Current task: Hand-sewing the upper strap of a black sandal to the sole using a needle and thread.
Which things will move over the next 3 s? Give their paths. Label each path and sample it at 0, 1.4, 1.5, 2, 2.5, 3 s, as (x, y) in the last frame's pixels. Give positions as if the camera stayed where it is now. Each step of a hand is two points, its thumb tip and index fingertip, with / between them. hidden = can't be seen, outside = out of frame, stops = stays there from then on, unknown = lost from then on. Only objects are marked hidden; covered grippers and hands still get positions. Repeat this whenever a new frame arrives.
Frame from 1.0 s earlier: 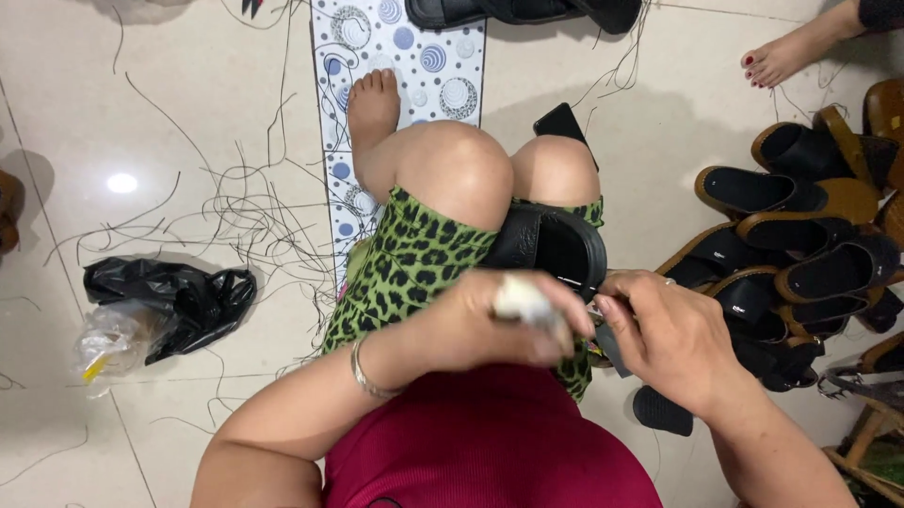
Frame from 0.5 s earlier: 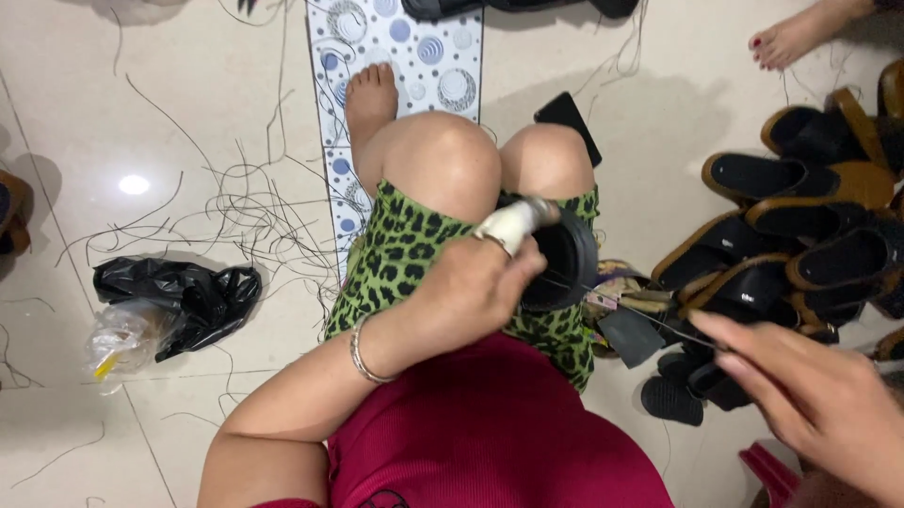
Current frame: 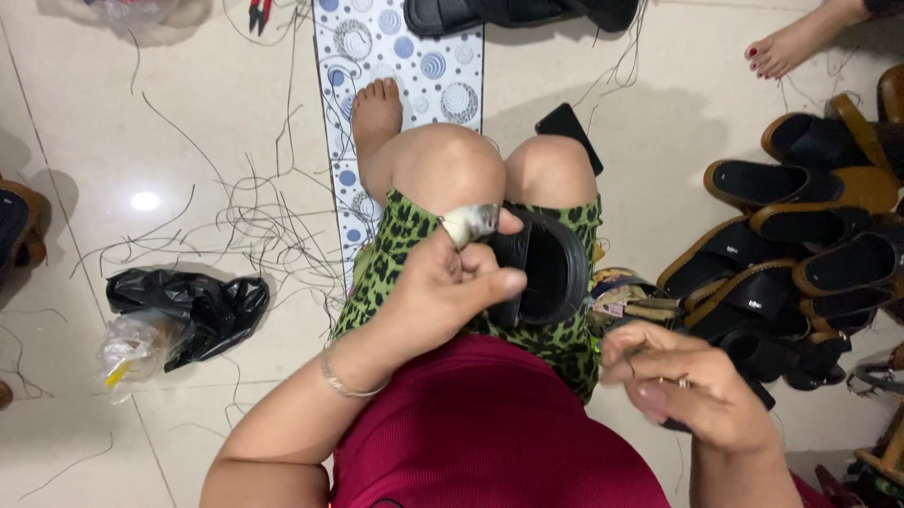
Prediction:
sewing awl with metal needle: (670, 384) (707, 345) (736, 298) (622, 300) (581, 287) (580, 289)
dark sewing thread: (554, 306) (619, 305) (549, 291) (542, 283) hidden hidden
left hand: (518, 290)/(526, 234) (579, 329)/(577, 272) (451, 274)/(459, 252) (500, 226)/(491, 173) (567, 302)/(567, 223) (541, 323)/(558, 301)
right hand: (636, 381)/(615, 380) (663, 329)/(649, 311) (694, 313)/(698, 247) (640, 326)/(597, 283) (594, 287)/(593, 270) (600, 300)/(606, 279)

